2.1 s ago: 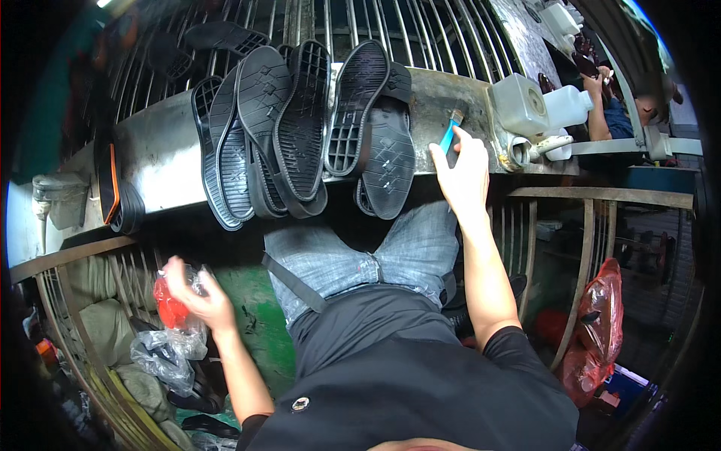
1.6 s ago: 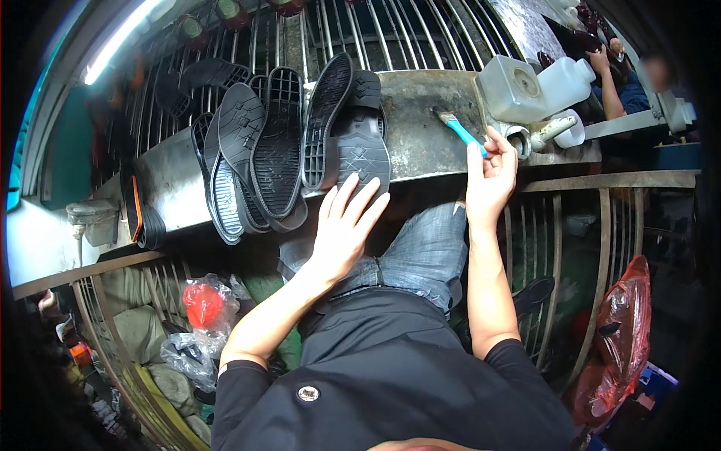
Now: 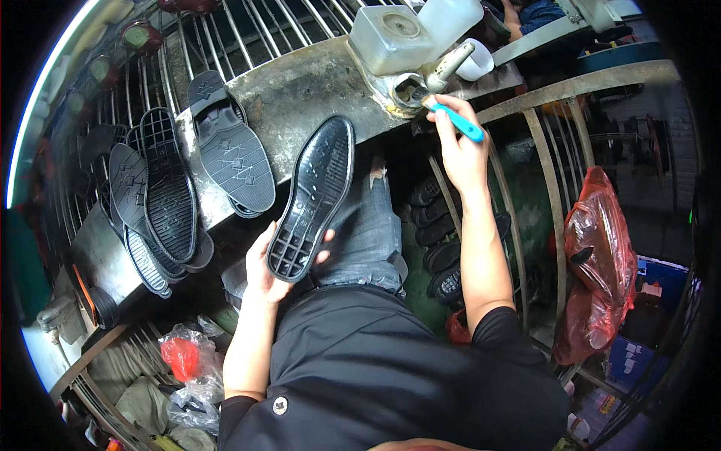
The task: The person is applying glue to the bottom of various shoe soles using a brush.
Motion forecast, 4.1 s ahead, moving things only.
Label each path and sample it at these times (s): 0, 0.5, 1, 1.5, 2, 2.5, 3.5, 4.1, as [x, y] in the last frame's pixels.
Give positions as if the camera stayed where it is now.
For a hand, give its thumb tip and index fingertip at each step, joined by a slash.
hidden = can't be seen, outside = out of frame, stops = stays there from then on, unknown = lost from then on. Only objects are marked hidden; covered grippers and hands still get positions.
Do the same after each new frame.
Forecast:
blue-handled glue brush: [448, 115] [452, 126] [353, 151] [443, 116] [332, 209] [359, 181] [405, 124] [351, 224]
black rubber shoe sole: [312, 197] [314, 188] [311, 191] [314, 186] [315, 179] [318, 179] [316, 187] [312, 185]
left hand: [273, 220]/[307, 209] [261, 225]/[296, 208] [258, 226]/[295, 210] [250, 224]/[285, 200] [252, 222]/[287, 202] [257, 216]/[288, 196] [253, 220]/[292, 198] [254, 208]/[294, 185]
right hand: [440, 112]/[438, 101] [441, 117]/[437, 113] [344, 152]/[342, 141] [428, 111]/[431, 107] [315, 218]/[319, 195] [343, 184]/[349, 187] [399, 114]/[395, 113] [335, 238]/[333, 227]

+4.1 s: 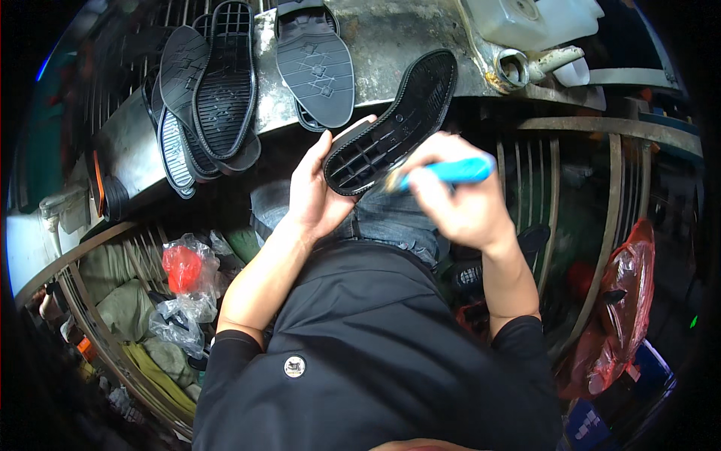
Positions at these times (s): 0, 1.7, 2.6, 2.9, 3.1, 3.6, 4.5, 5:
blue-handled glue brush: [434, 175] [522, 116] [548, 125] [491, 139] [428, 119] [402, 93] [462, 117] [473, 88]
black rubber shoe sole: [394, 124] outside stops
black rubber shoe sole: [314, 59] [319, 53] [392, 131] [397, 106] [400, 66] [382, 37] [385, 134] [386, 135]
left hand: [324, 127]/[374, 118] [295, 47]/[292, 30] [342, 142]/[382, 140] [361, 130]/[393, 118] [371, 101]/[405, 88] [324, 98]/[300, 69] [315, 143]/[362, 141] [319, 152]/[363, 140]
right hand: [412, 184]/[413, 172] [516, 109]/[514, 101] [548, 119]/[545, 110] [475, 132]/[487, 107] [390, 142]/[416, 103] [375, 119]/[387, 81] [459, 116]/[451, 108] [462, 88]/[462, 81]

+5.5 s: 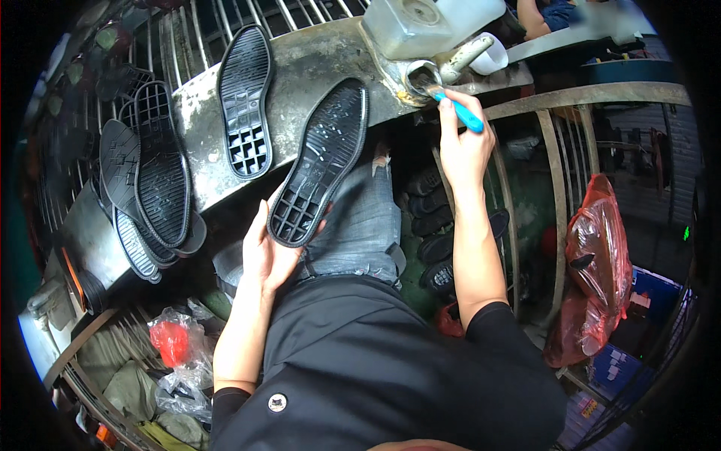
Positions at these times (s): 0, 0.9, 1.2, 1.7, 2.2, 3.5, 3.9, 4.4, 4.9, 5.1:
blue-handled glue brush: [453, 106] [367, 164] [400, 117] [425, 115] [338, 200] [348, 88] [316, 98] [318, 99] [314, 96] [320, 96]
black rubber shoe sole: [320, 161] [322, 159] [323, 163] [320, 163] [320, 161] [205, 90] [166, 43] [158, 54] stops
black rubber shoe sole: [161, 163] [161, 163] [161, 163] [161, 163] [161, 163] [161, 163] [161, 163] [161, 163] [171, 153] [183, 151]
left hand: [261, 199]/[296, 179] [259, 195]/[289, 171] [254, 194]/[289, 171] [253, 197]/[289, 174] [251, 200]/[288, 178] [162, 130]/[187, 96] [165, 40]/[174, 38] [158, 130]/[137, 106] [151, 160]/[149, 136] [167, 149]/[166, 123]
right hand: [447, 102]/[449, 98] [351, 166]/[358, 170] [391, 110]/[396, 115] [419, 101]/[416, 101] [328, 204]/[326, 190] [339, 94]/[344, 76] [299, 102]/[306, 77] [300, 103]/[310, 78] [299, 100]/[307, 77] [305, 99]/[313, 76]

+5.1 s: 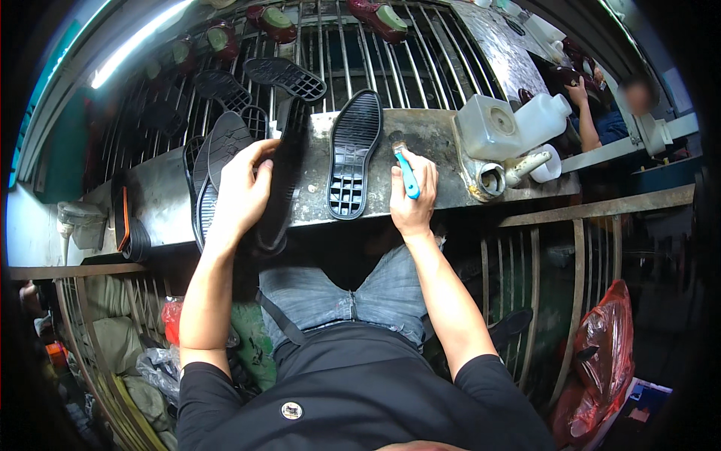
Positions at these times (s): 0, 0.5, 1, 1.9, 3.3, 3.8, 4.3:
blue-handled glue brush: [406, 170] [408, 170] [410, 178] [466, 218] [408, 235] [413, 263] [467, 190]
black rubber shoe sole: [284, 171] [309, 191] stops
black rubber shoe sole: [228, 147] [238, 173] [265, 167] [384, 230] [386, 225] [391, 229] [405, 233]
left hand: [270, 163]/[276, 142] [253, 213]/[226, 180] [249, 218]/[257, 183] [336, 243]/[368, 245] [327, 240]/[357, 235] [333, 239]/[362, 227] [351, 247]/[376, 232]
right hand: [393, 169]/[404, 152] [396, 165]/[404, 151] [397, 176]/[405, 163] [469, 213]/[461, 207] [393, 237]/[405, 222] [398, 264]/[402, 263] [457, 185]/[461, 189]

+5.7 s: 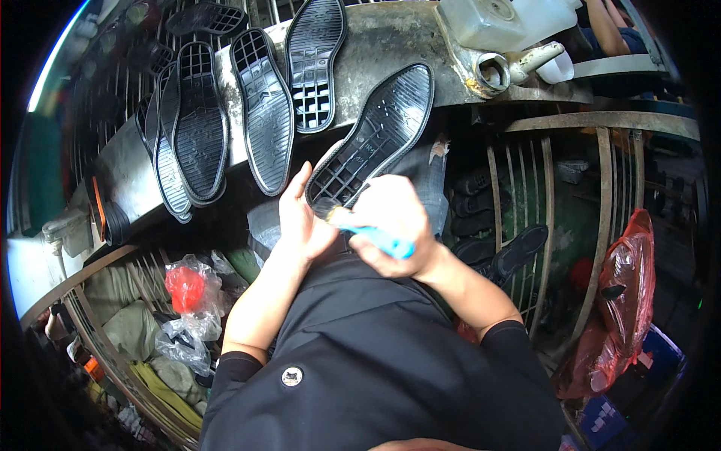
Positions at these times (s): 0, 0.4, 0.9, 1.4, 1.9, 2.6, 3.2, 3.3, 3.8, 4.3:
blue-handled glue brush: [366, 231] [424, 144] [483, 86] [386, 66] [389, 64] [426, 94] [450, 130] [380, 131] [340, 130] [396, 126]
black rubber shoe sole: [313, 61] [313, 61] [313, 61] [313, 61] [313, 61] [328, 54] [318, 93] [316, 91] [307, 89] [313, 77]
black rubber shoe sole: [372, 140] [379, 140] [387, 135] outside outside stops
black rubber shoe sole: [201, 122] [201, 122] [201, 122] [201, 122] [201, 122] [201, 122] [201, 122] [201, 122] [201, 122] [229, 92]
black rubber shoe sole: [212, 200] [212, 200] [212, 200] [212, 200] [212, 200] [212, 200] [212, 200] [212, 200] [212, 200] [267, 121]
left hand: [309, 161]/[354, 151] [314, 163]/[347, 146] [325, 161]/[355, 136] outside [315, 63]/[292, 25] [323, 123]/[305, 86] [310, 148]/[316, 118] [328, 152]/[320, 118] [194, 160]/[171, 151] [264, 161]/[243, 124]
right hand: [353, 234]/[357, 217] [410, 141]/[418, 145] [464, 83]/[472, 88] [377, 65]/[388, 47] [375, 65]/[387, 47] [421, 92]/[427, 83] [426, 132]/[437, 100] [358, 158]/[371, 114] [318, 175]/[325, 115] [367, 144]/[379, 110]

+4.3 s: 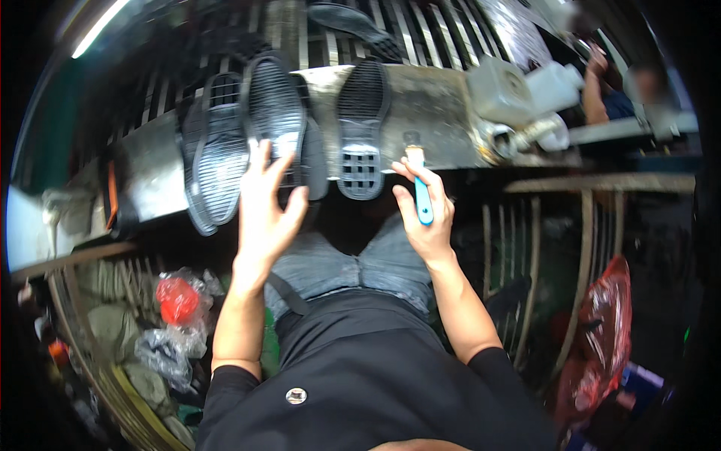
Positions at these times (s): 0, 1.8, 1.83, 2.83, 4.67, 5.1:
blue-handled glue brush: [419, 180] [438, 164] [442, 158] [418, 217] [380, 265] [483, 188]
black rubber shoe sole: [276, 122] [383, 193] [382, 192] [399, 186] [399, 189] [401, 173]
black rubber shoe sole: [312, 158] [287, 130] stops
left hand: [298, 193]/[285, 155] [334, 207]/[373, 204] [334, 207]/[374, 204] [336, 206]/[369, 195] [349, 204]/[392, 207] [346, 178]/[382, 166]
right hand: [392, 193]/[408, 166] [436, 157]/[438, 147] [439, 152]/[441, 144] [400, 221]/[409, 204] [362, 273]/[373, 248] [465, 180]/[462, 181]

